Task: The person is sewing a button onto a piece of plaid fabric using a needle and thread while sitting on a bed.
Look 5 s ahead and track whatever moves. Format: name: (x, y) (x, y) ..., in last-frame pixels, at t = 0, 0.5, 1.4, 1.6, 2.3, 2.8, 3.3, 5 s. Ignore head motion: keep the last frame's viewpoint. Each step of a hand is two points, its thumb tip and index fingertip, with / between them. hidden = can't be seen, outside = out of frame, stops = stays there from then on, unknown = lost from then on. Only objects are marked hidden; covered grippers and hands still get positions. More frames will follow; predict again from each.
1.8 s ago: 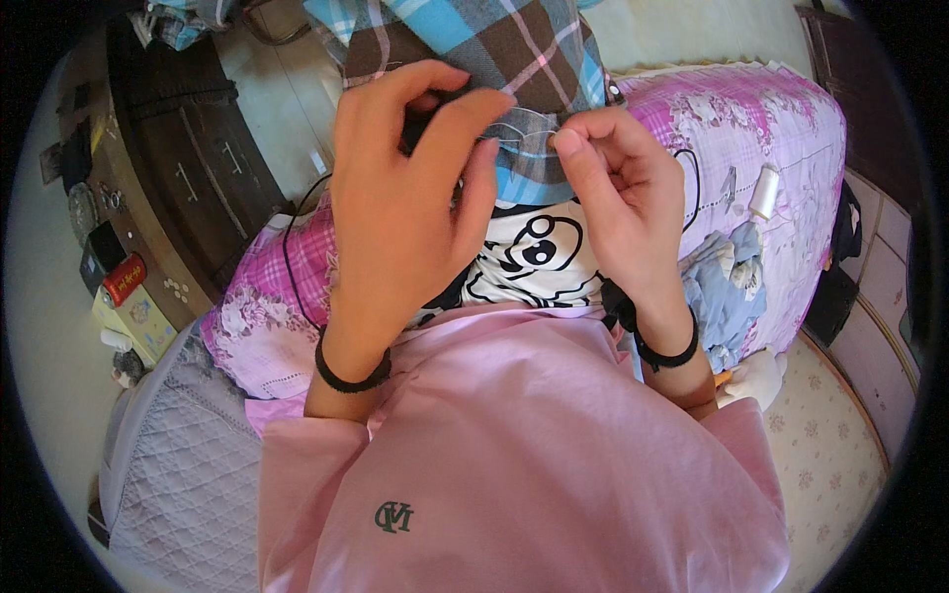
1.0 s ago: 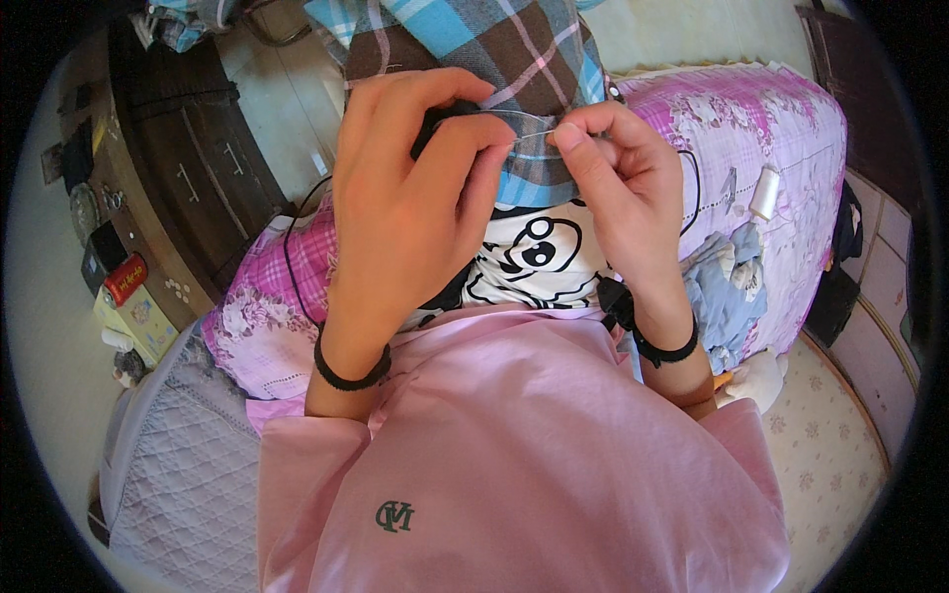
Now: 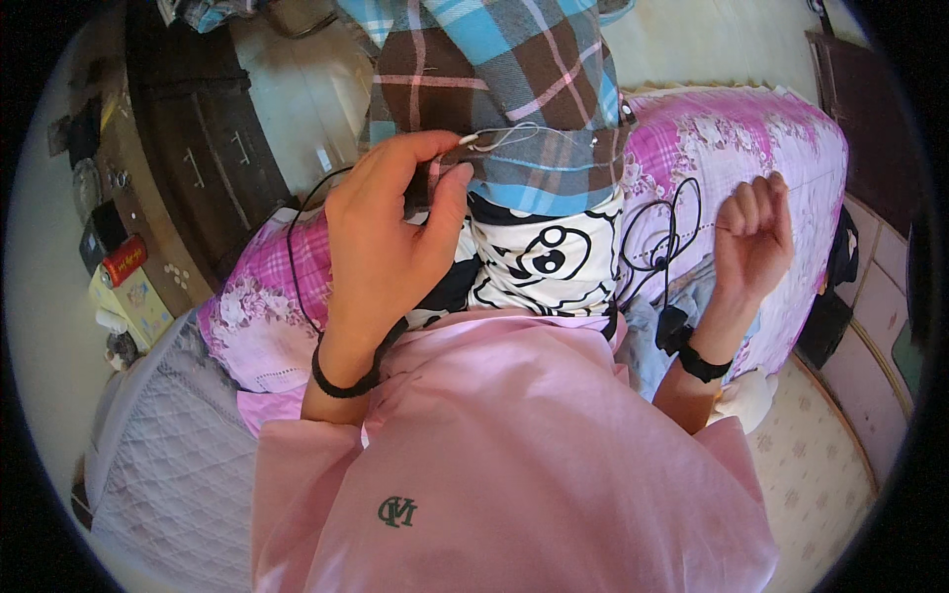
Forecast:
blue and brown plaid shirt: (497, 86) (485, 88) (465, 124) (461, 123) (465, 124) (462, 125) (465, 123) (471, 127)
small white button: (469, 139) (463, 149) (530, 257) (527, 256) (529, 255) (530, 260) (519, 257) (544, 276)
sewing needle with white thread: (783, 187) (826, 232) (552, 272) (549, 270) (597, 241) (571, 253) (534, 246) (549, 292)
left hand: (459, 178)/(447, 143) (448, 166)/(437, 164) (496, 280)/(506, 270) (494, 280)/(503, 269) (502, 275)/(505, 268) (496, 287)/(504, 273) (492, 268)/(497, 259) (512, 323)/(523, 300)
right hand: (788, 196)/(780, 188) (833, 239)/(831, 246) (566, 284)/(567, 274) (555, 281)/(555, 274) (607, 249)/(615, 222) (588, 262)/(596, 231) (571, 261)/(554, 225) (541, 302)/(553, 281)

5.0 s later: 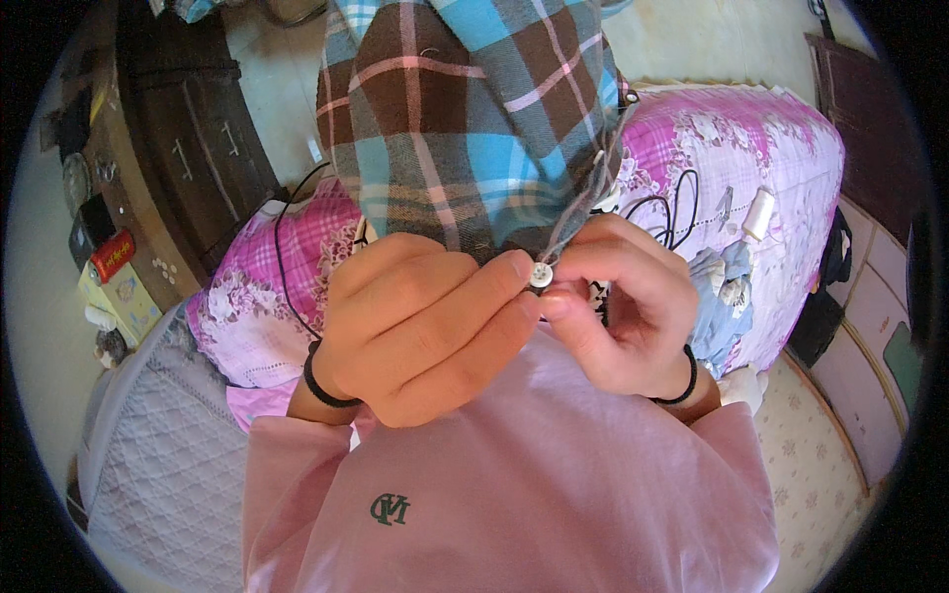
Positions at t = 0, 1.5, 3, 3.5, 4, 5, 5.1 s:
blue and brown plaid shirt: (467, 116) (453, 110) (456, 127) (458, 122) (455, 122) (470, 73) (485, 61)
small white button: (541, 274) (518, 257) (540, 274) (541, 263) (530, 261) (500, 212) (507, 187)
sewing needle with white thread: (546, 291) (752, 237) (545, 300) (544, 290) (540, 281) (515, 234) (512, 204)
left hand: (507, 322)/(520, 300) (476, 301)/(466, 310) (505, 311)/(505, 324) (512, 304)/(514, 313) (504, 306)/(492, 310) (469, 219)/(477, 195) (476, 206)/(483, 174)
right hand: (537, 301)/(550, 280) (763, 235)/(756, 232) (547, 287)/(547, 281) (545, 282)/(545, 277) (542, 274)/(542, 268) (538, 252)/(534, 237) (537, 232)/(533, 214)

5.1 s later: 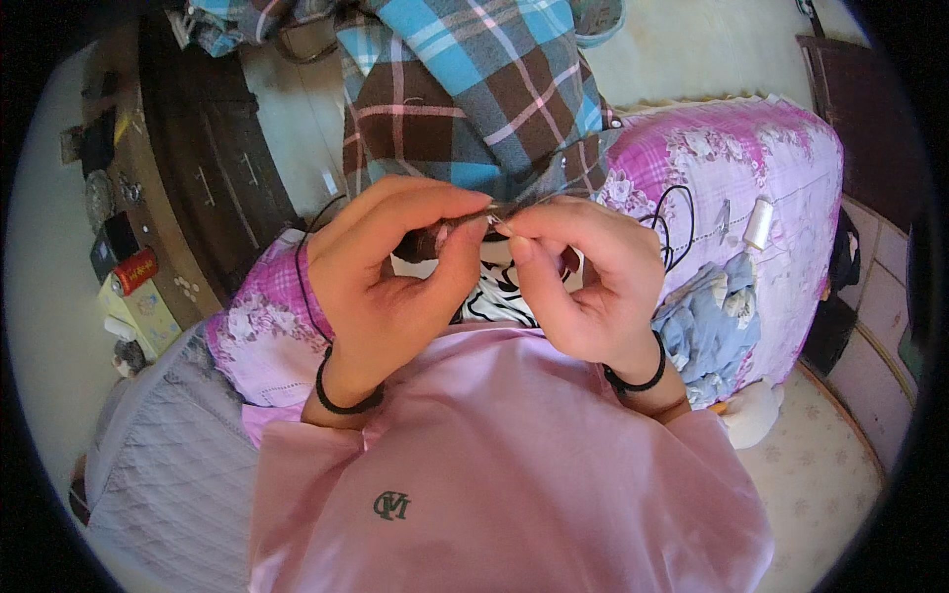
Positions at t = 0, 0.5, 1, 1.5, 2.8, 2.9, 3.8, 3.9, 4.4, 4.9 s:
blue and brown plaid shirt: (467, 101) (460, 104) (469, 54) (460, 49) outside outside outside outside outside outside
small white button: (491, 206) (479, 206) (514, 171) (512, 195) hidden hidden hidden (670, 118) (630, 117) (657, 145)
sewing needle with white thread: (497, 221) (485, 222) (512, 195) (515, 214) hidden hidden (689, 105) (727, 108) hidden hidden
left hand: (467, 224)/(469, 195) (460, 224)/(455, 203) (481, 207)/(495, 189) (478, 245)/(489, 225) (587, 101)/(605, 83) (567, 98)/(576, 85) (634, 157)/(658, 130) (624, 162)/(644, 133) (577, 155)/(585, 141) (582, 160)/(610, 153)
right hand: (520, 245)/(513, 228) (509, 248)/(501, 231) (518, 219)/(519, 207) (516, 227)/(520, 227) (577, 88)/(598, 53) (565, 80)/(581, 64) (696, 114)/(710, 119) (766, 131)/(770, 142) unknown

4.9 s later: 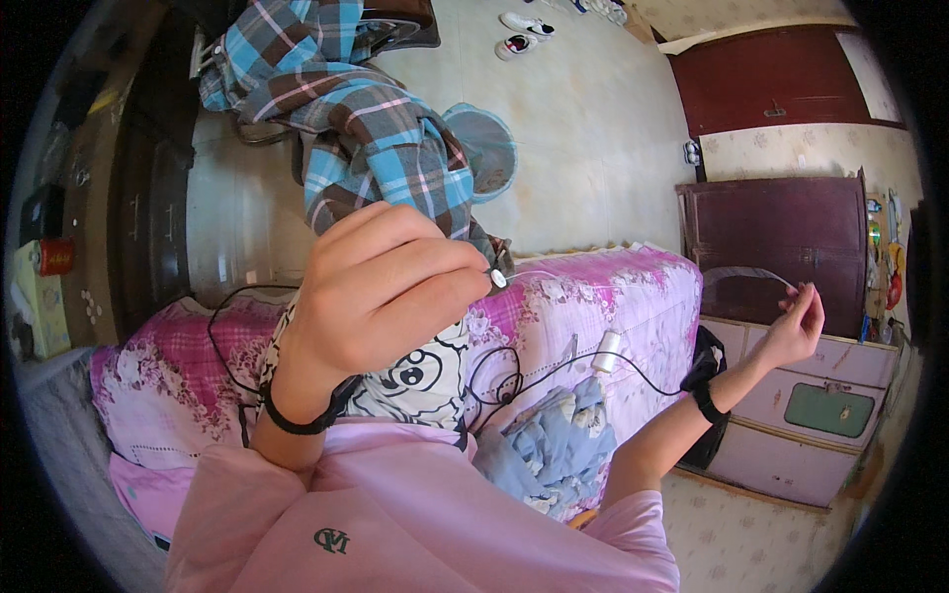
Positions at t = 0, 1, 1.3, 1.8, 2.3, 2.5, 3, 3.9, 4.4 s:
blue and brown plaid shirt: (371, 116) (382, 130) (377, 127) (361, 125) (337, 142) (335, 150) (337, 153) (334, 147) (332, 141)
small white button: (498, 279) (476, 311) (471, 308) hidden hidden hidden hidden hidden hidden
sewing needle with white thread: (793, 288) (515, 240) (509, 234) (468, 236) (462, 241) (467, 243) (474, 249) (474, 260) (485, 277)
left hand: (456, 286)/(472, 280) (441, 341)/(447, 314) (436, 338)/(442, 306) (430, 297)/(444, 288) (443, 299)/(444, 283) (449, 295)/(445, 283) (455, 302)/(456, 289) (455, 287)/(452, 275) (460, 277)/(453, 264)
right hand: (809, 288)/(809, 285) (524, 283)/(534, 254) (517, 279)/(523, 245) (481, 271)/(480, 241) (474, 276)/(464, 245) (475, 275)/(467, 243) (472, 270)/(470, 251) (480, 270)/(477, 256) (453, 298)/(459, 284)

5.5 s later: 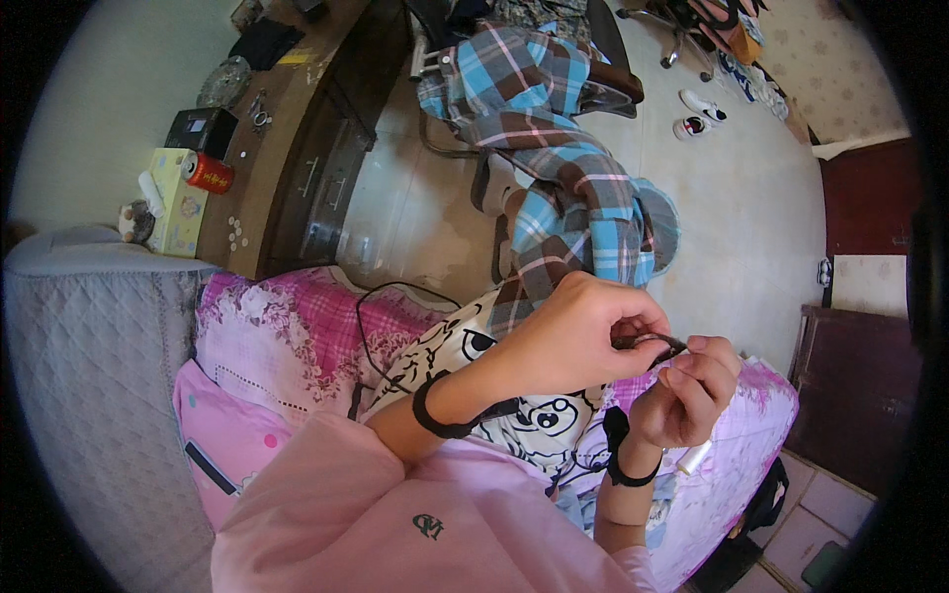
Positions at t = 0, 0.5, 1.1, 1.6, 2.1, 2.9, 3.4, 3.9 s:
blue and brown plaid shirt: (564, 163) (589, 168) (597, 171) (596, 171) (598, 166) (607, 174) (615, 181) (614, 182)
small white button: hidden (663, 311) (657, 319) (648, 312) (644, 306) (651, 318) (657, 332) (658, 338)
sewing needle with white thread: (669, 360) (706, 444) (785, 462) (775, 466) (763, 464) (668, 370) (634, 355) (640, 356)
left hand: (654, 352)/(657, 336) (636, 311)/(649, 305) (625, 342)/(642, 320) (617, 335)/(642, 316) (616, 329)/(633, 309) (622, 337)/(648, 314) (629, 353)/(650, 330) (631, 358)/(650, 334)
right hand: (653, 362)/(663, 372) (733, 478)/(734, 470) (777, 471)/(783, 467) (772, 471)/(776, 470) (762, 467)/(764, 469) (663, 375)/(678, 372) (632, 360)/(648, 357) (633, 358)/(647, 357)

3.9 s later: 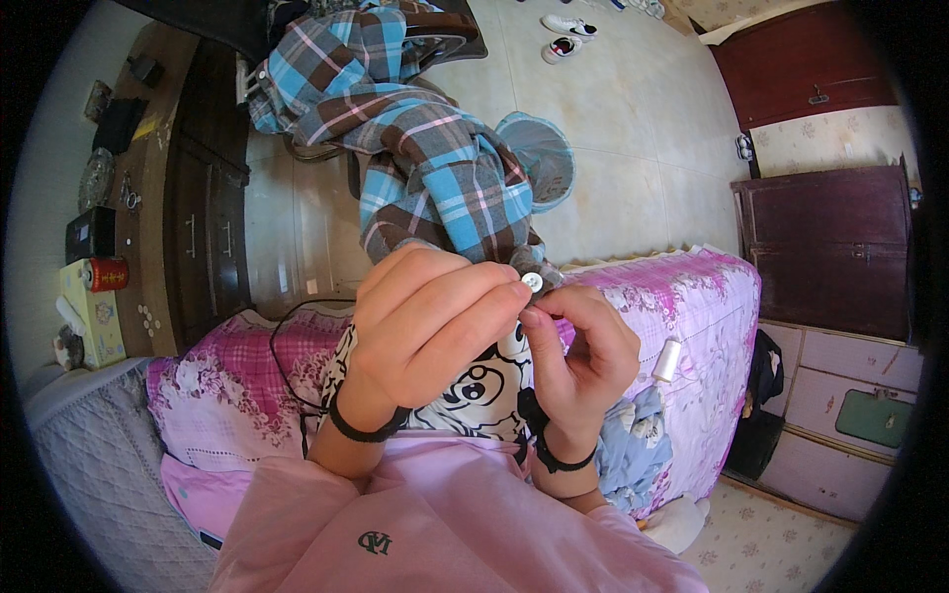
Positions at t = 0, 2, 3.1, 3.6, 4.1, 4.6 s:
left hand: (510, 313)/(514, 282) (495, 291)/(504, 279) (494, 287)/(499, 271) (485, 286)/(495, 272) (496, 289)/(500, 273) (485, 284)/(495, 271)

